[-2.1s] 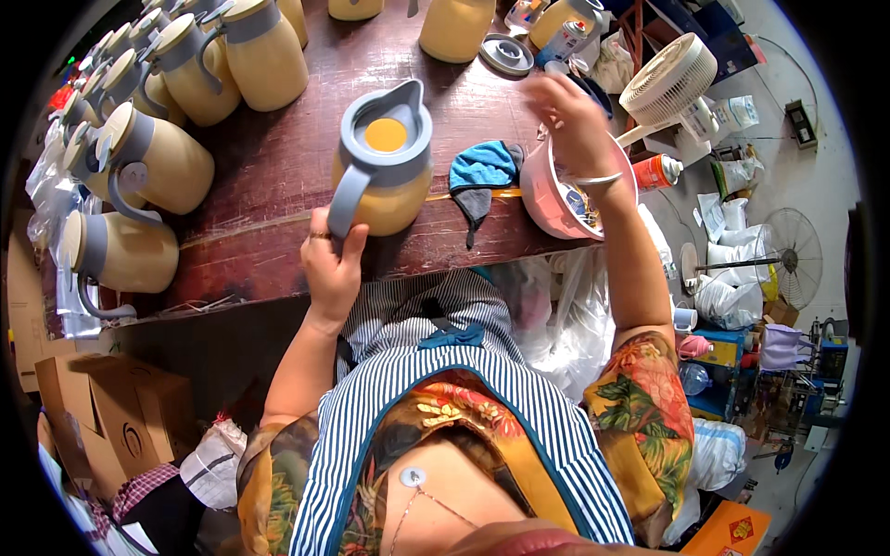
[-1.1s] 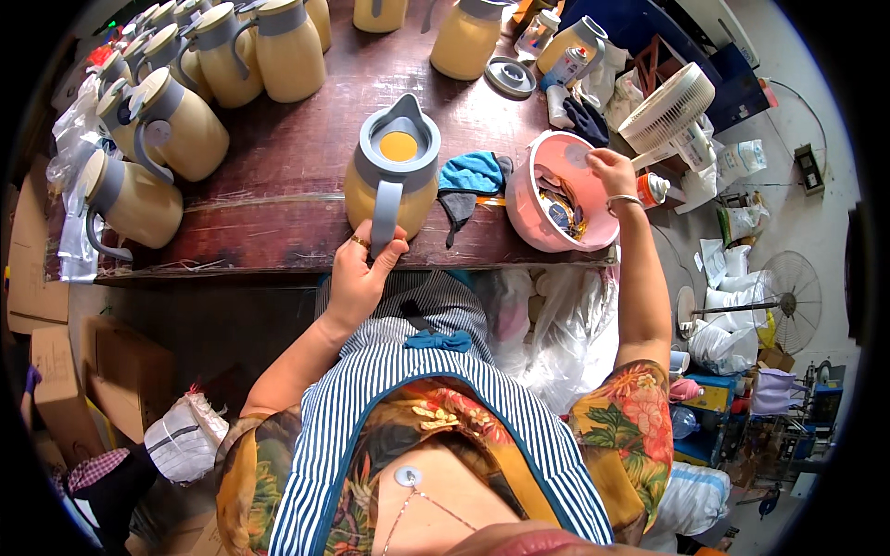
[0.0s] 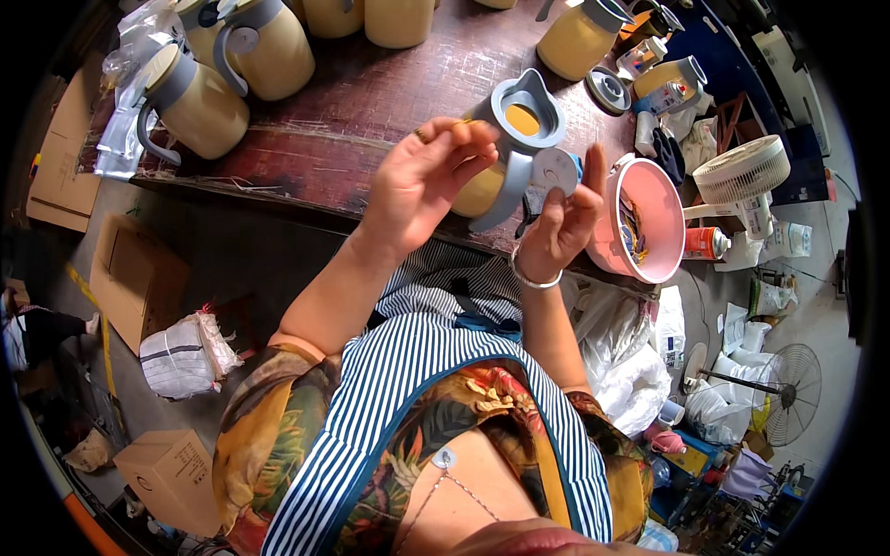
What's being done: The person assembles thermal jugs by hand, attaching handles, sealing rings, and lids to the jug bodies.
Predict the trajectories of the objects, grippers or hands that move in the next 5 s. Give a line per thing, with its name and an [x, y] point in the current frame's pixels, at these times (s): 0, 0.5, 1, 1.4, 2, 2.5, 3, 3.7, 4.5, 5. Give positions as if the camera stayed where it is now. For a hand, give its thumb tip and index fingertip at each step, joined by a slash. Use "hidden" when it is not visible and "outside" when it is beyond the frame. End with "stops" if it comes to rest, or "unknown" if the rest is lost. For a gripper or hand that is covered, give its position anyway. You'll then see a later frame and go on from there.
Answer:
cream thermal jug with grey handle: [506, 142] [506, 142] [507, 157] [493, 153] [508, 192] [468, 187] [459, 150] [426, 110] [330, 57] [330, 57]
cream thermal jug with grey handle: [580, 39] [580, 39] [580, 39] [580, 39] [580, 39] [580, 39] [580, 39] [580, 39] [510, 97] [486, 155]
cream lid with grey lever: hidden hidden hidden hidden [588, 229] [548, 209] [558, 134] [472, 75] [305, 0] [305, 0]
round tag with gold string: [553, 172] [491, 165] [445, 195] [437, 191] hidden hidden hidden hidden hidden hidden
left hand: [448, 131]/[463, 132] [451, 90]/[490, 97] [463, 145]/[450, 122] [446, 145]/[439, 125] [495, 237]/[520, 224] [489, 219]/[494, 193] [518, 187]/[525, 172] [451, 123]/[430, 100] [487, 124]/[454, 69] [440, 191]/[441, 192]
right hand: [560, 186]/[565, 186] [465, 169]/[505, 135] [529, 282]/[551, 271] [539, 325]/[556, 327] [593, 258]/[608, 218] [513, 246]/[526, 173] [545, 114]/[559, 75] [429, 95]/[459, 59] [560, 109]/[555, 88] [580, 306]/[577, 307]

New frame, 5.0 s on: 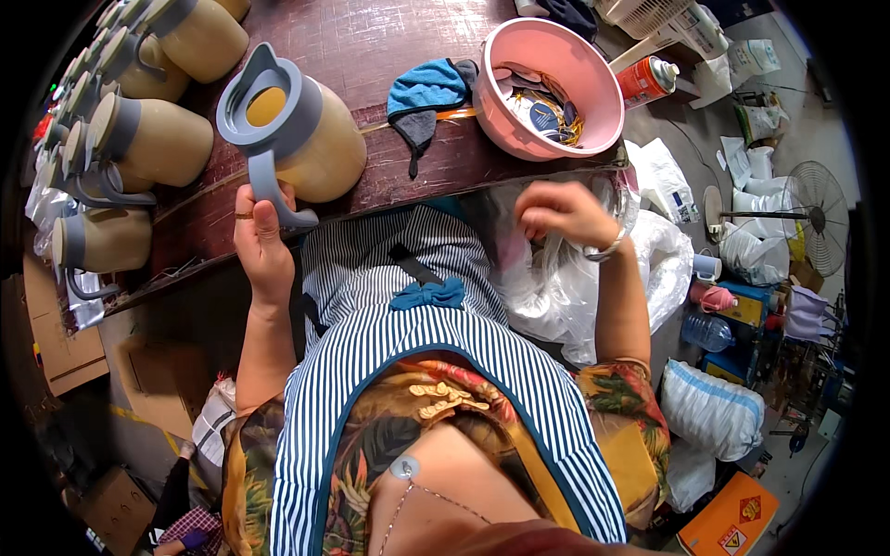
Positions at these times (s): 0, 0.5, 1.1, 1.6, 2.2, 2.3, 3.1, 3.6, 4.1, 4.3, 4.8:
cream thermal jug with grey handle: [296, 133] [307, 123] [307, 119] [306, 118] [281, 126] [281, 126] [290, 127] [290, 139] [312, 156] [290, 176] [301, 174]
cream lid with grey lever: hidden hidden hidden hidden hidden hidden hidden hidden [508, 147] [340, 149] [303, 150]
round tag with gold string: hidden [567, 89] [465, 82] [369, 178] [325, 122] [318, 123] [279, 187] [264, 217] [281, 176] [267, 176] [265, 157]
left hand: [258, 205]/[281, 195] [294, 192]/[317, 184] [318, 183]/[318, 160] [331, 183]/[325, 161] [241, 174]/[239, 151] [273, 152]/[253, 117] [223, 161]/[204, 155] [222, 175]/[199, 163] [338, 218]/[296, 197] [321, 219]/[278, 200] [313, 198]/[277, 174]
right hand: [524, 217]/[523, 218] [573, 74]/[574, 70] [473, 64]/[471, 62] [380, 162]/[364, 156] [380, 93]/[355, 96] [354, 104]/[337, 101] [370, 189]/[397, 145] [505, 214]/[509, 203] [558, 151]/[578, 96] [368, 207]/[376, 68] [299, 230]/[261, 84]

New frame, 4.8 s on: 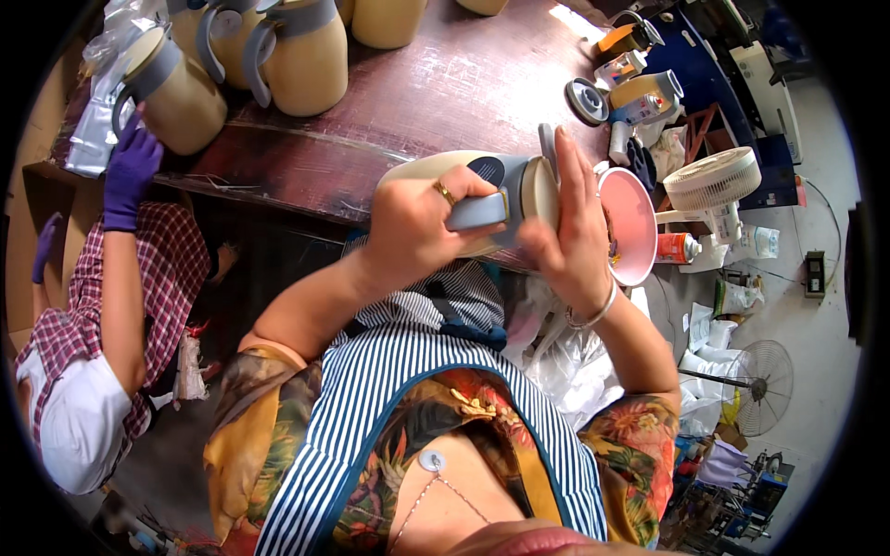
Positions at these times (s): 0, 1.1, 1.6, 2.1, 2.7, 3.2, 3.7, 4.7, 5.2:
cream thermal jug with grey handle: [466, 195] [394, 144] [225, 95] [228, 103] stops
cream thermal jug with grey handle: [483, 7] [483, 7] [487, 11] [465, 87] [465, 86] [512, 121] [498, 133] [484, 144] [504, 143]
cream lid with grey lever: [544, 199] [410, 78] [193, 51] stops
blue and grey cloth: [547, 182] [547, 182] [547, 182] [534, 186] [452, 155] [517, 153] stops
round tag with gold string: [485, 171] [362, 110] hidden hidden hidden hidden hidden hidden hidden
round tag with gold string: hidden hidden hidden hidden hidden hidden [609, 212] [519, 188] [534, 156]
left hand: [500, 225]/[492, 192] [386, 149]/[353, 132] [205, 111]/[155, 123] [474, 140]/[496, 108] [507, 107]/[489, 90] [511, 172]/[502, 145] [487, 201]/[486, 187] [470, 196]/[478, 181] [457, 136]/[474, 133]
right hand: [508, 246]/[553, 138] [420, 133]/[390, 35] [484, 14]/[477, 11] [515, 194]/[515, 181] [444, 152]/[459, 139] [535, 208]/[538, 186] [622, 212]/[620, 210] [528, 186]/[520, 179] [545, 151]/[551, 142]

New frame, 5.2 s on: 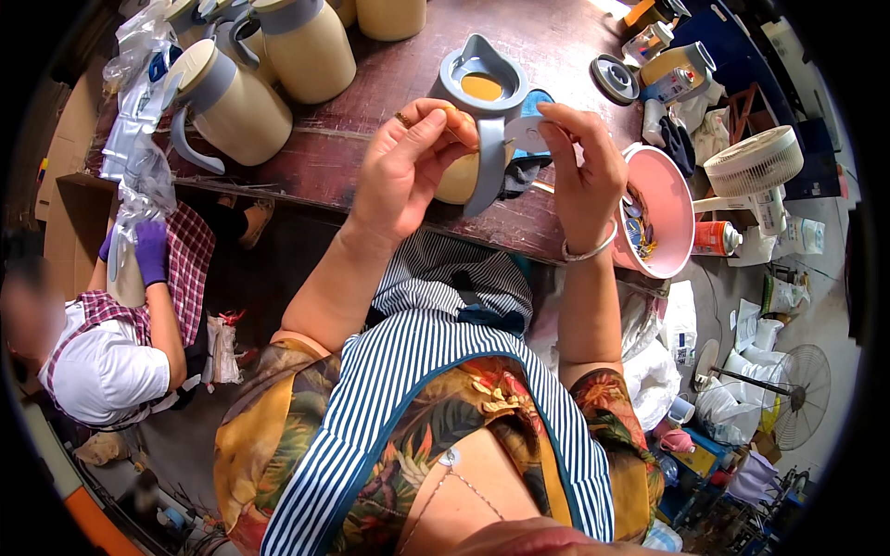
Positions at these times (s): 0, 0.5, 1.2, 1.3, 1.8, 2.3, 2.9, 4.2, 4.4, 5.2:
cream thermal jug with grey handle: [473, 118] [473, 118] [466, 167] [467, 163] [453, 165] [509, 243] [455, 262] [279, 129] [220, 91] [204, 108]
cream lid with grey lever: hidden hidden hidden hidden hidden [623, 298] [542, 253] [241, 79] [179, 59] [160, 72]
round tag with gold string: [528, 133] [473, 144] [392, 200] [394, 194] hidden hidden hidden hidden hidden hidden
left hand: [437, 119]/[456, 113] [446, 126]/[474, 121] [391, 149]/[382, 131] [392, 142]/[384, 123] [381, 151]/[369, 131] [503, 252]/[515, 198] [498, 256]/[496, 209] [233, 130]/[215, 132] [205, 111]/[169, 119] [456, 102]/[453, 75]
right hand: [544, 127]/[549, 116] [471, 172]/[477, 100] [587, 295]/[583, 296] [564, 308]/[565, 307] [561, 291]/[566, 283] [644, 251]/[635, 245] [532, 255]/[507, 172] [459, 152]/[460, 93] [490, 130]/[489, 99] outside

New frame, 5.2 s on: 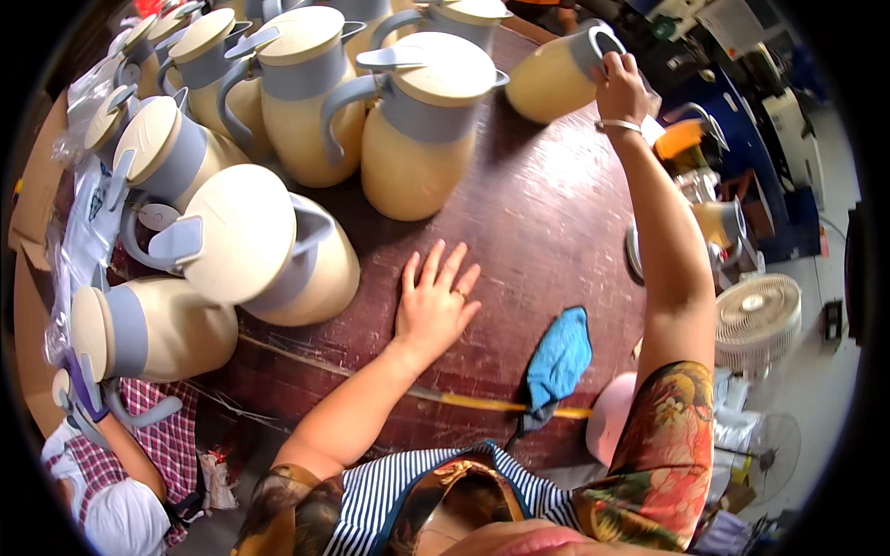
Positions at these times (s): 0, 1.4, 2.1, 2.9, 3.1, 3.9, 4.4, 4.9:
cream thermal jug with grey handle: [559, 76] [545, 518] [542, 520] [542, 520] [554, 501] [521, 462] [547, 544] [490, 552]
round tag with gold string: hidden [652, 414] [572, 516] [512, 519] [547, 538] [552, 538] [554, 538] hidden
left hand: [477, 305]/[477, 268] [491, 507]/[509, 483] [487, 520]/[499, 518] [516, 517]/[524, 507] [507, 514]/[481, 499] [461, 513]/[450, 496] [533, 553]/[550, 552] outside/[519, 545]
right hand: [594, 72]/[606, 68] [662, 416]/[662, 406] [577, 491]/[570, 488] [524, 517]/[542, 497] [532, 534]/[574, 515] [536, 437]/[542, 422] [631, 549]/[634, 523] outside

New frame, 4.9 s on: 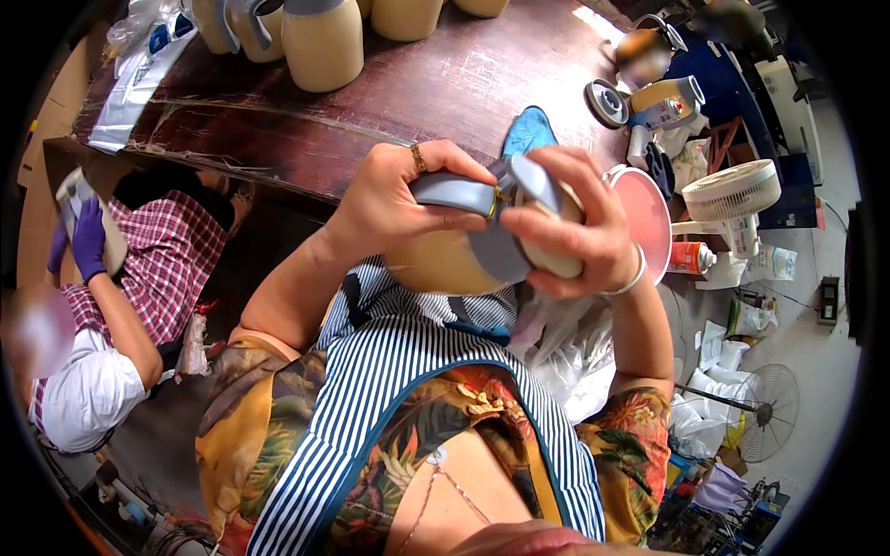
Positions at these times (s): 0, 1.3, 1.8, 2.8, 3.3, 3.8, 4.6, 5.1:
cream thermal jug with grey handle: [459, 243] [278, 115] [202, 86] stops
cream thermal jug with grey handle: [481, 7] [481, 7] outside [527, 185] [508, 175] [525, 179] [510, 179] [484, 189]
cream lid with grey lever: [551, 222] [262, 64] [167, 42] stops
round tag with gold string: hidden hidden hidden [655, 222] [513, 234] [551, 217] [468, 148] hidden
left hand: [482, 224]/[485, 179] [253, 129]/[229, 125] [269, 89]/[252, 72] [488, 237]/[486, 228] [490, 224]/[493, 218] [482, 178]/[502, 161] [464, 161]/[453, 130] [427, 171]/[413, 142]
right hand: [524, 268]/[511, 203] [434, 61]/[429, 2] outside [662, 224]/[662, 221] [522, 230]/[516, 220] [568, 207]/[557, 196] [470, 180]/[499, 180] [530, 314]/[530, 319]

